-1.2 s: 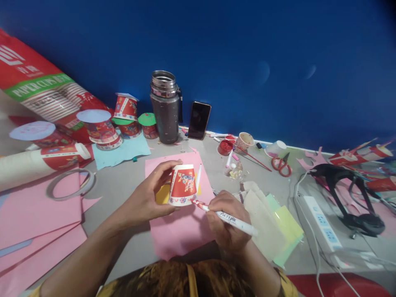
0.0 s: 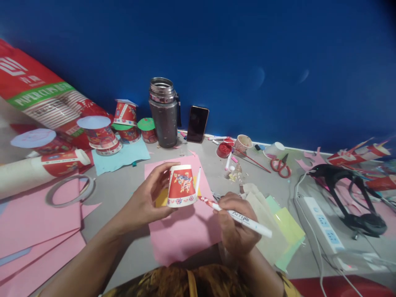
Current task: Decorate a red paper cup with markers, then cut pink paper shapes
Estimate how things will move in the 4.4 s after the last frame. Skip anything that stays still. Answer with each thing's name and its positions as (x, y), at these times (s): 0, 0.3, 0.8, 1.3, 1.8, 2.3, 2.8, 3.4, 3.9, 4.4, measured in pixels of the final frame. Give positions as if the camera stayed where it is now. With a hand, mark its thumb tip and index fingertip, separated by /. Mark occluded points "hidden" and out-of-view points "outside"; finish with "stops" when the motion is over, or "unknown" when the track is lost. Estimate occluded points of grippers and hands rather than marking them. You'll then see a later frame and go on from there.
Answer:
red patterned paper cup: (182, 185) (182, 185) (188, 189) (184, 198) (183, 188) stops
white acrylic marker with red tip: (235, 216) (217, 214) (214, 228) (206, 229) (221, 219) (216, 221) (217, 219) stops
left hand: (179, 205)/(176, 166) (181, 207)/(176, 167) (185, 213)/(182, 173) (186, 218)/(186, 176) (187, 203)/(184, 167) (186, 205)/(185, 170) stops
right hand: (221, 206)/(216, 207) (207, 204)/(208, 201) (205, 212)/(200, 209) (199, 215)/(191, 214) (207, 211)/(205, 213) (201, 214)/(198, 217) (205, 211)/(201, 216) (203, 212)/(200, 217) (205, 211)/(202, 217) (207, 212)/(204, 217)

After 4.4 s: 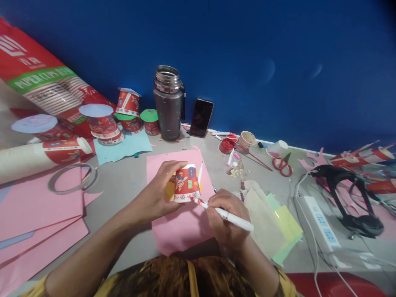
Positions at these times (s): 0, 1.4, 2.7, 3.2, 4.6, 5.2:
red patterned paper cup: (186, 183) (185, 183) (185, 184) (185, 184) (187, 179) (188, 176)
white acrylic marker with red tip: (223, 214) (228, 214) (228, 214) (228, 214) (232, 182) (221, 177)
left hand: (190, 199)/(189, 164) (183, 202)/(185, 165) (184, 204)/(186, 165) (183, 204)/(186, 165) (185, 196)/(184, 160) (190, 193)/(184, 152)
right hand: (210, 205)/(207, 210) (215, 208)/(210, 210) (214, 207)/(212, 214) (216, 206)/(213, 215) (225, 179)/(218, 175) (216, 174)/(213, 166)

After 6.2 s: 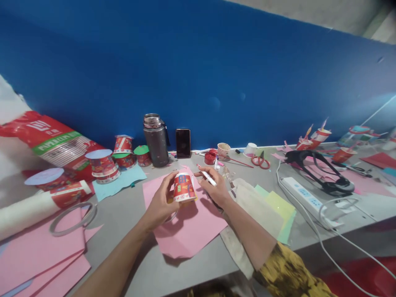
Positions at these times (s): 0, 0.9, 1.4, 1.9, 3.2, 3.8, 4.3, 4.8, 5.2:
white acrylic marker with red tip: (207, 175) (197, 177) (200, 176) (202, 177) (215, 191) stops
left hand: (187, 199)/(180, 172) (185, 202)/(174, 166) (185, 197)/(179, 172) (182, 205)/(181, 174) (177, 207)/(180, 174) stops
right hand: (199, 180)/(198, 171) (184, 207)/(188, 167) (195, 198)/(194, 168) (194, 206)/(194, 169) (201, 194)/(201, 197) (201, 193)/(201, 196) (202, 193)/(203, 195) (201, 193)/(203, 196) (203, 192)/(205, 193)

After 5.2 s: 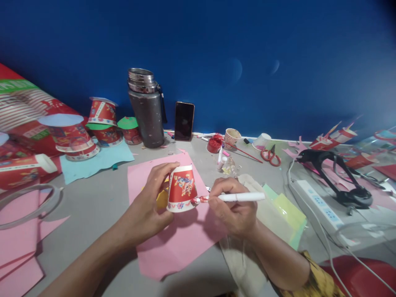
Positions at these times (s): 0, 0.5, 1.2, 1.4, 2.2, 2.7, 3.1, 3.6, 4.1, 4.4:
red patterned paper cup: (182, 188) (183, 189) (183, 189) (183, 189) (179, 193) (180, 196) stops
white acrylic marker with red tip: (229, 198) (227, 203) (233, 196) (231, 187) (225, 185) (232, 195) (225, 202) stops
left hand: (169, 208)/(179, 166) (169, 209)/(181, 168) (172, 208)/(180, 167) (175, 208)/(179, 165) (188, 209)/(183, 169) (189, 209)/(183, 170) (193, 211)/(186, 173) stops
right hand: (207, 198)/(210, 202) (208, 204)/(210, 208) (213, 195)/(215, 197) (215, 186)/(214, 189) (209, 185)/(205, 184) (215, 193)/(209, 196) (208, 204)/(209, 210) (206, 205)/(207, 212) stops

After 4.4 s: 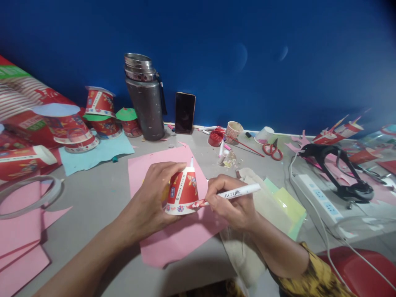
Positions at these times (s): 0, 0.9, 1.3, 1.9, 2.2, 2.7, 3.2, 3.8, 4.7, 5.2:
red patterned paper cup: (183, 191) (183, 190) (181, 190) (184, 187) (177, 182) (174, 182) (175, 183) (175, 183) (176, 184) (175, 190)
white acrylic marker with red tip: (225, 196) (227, 192) (208, 179) (208, 177) (228, 194) (214, 208) (213, 210) (215, 209) (224, 197) (200, 178)
left hand: (193, 205)/(187, 167) (192, 202)/(188, 167) (197, 226)/(184, 162) (178, 202)/(181, 162) (168, 196)/(178, 162) (167, 196)/(175, 161) (169, 197)/(177, 162) (170, 196)/(177, 162) (175, 195)/(180, 164) (187, 202)/(181, 163)
right hand: (208, 197)/(209, 205) (208, 191)/(207, 197) (188, 222)/(191, 168) (192, 209)/(196, 162) (229, 198)/(204, 191) (202, 210)/(191, 211) (200, 210)/(191, 213) (201, 209)/(193, 214) (210, 195)/(200, 199) (179, 217)/(185, 173)

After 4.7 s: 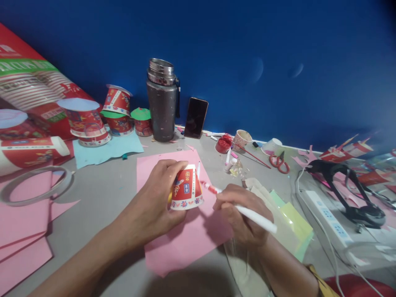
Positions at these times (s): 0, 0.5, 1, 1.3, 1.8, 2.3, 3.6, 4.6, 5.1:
white acrylic marker with red tip: (238, 207) (212, 184) (216, 178) (242, 203) (239, 216) (236, 217) (236, 214) stops
left hand: (183, 198)/(192, 167) (195, 207)/(194, 167) (177, 209)/(191, 167) (175, 199)/(188, 163) (176, 200)/(188, 164) stops
right hand: (223, 203)/(213, 206) (188, 222)/(198, 177) (194, 223)/(206, 168) (224, 209)/(217, 187) (226, 217)/(220, 216) (224, 216)/(217, 217) (225, 214)/(219, 215) stops

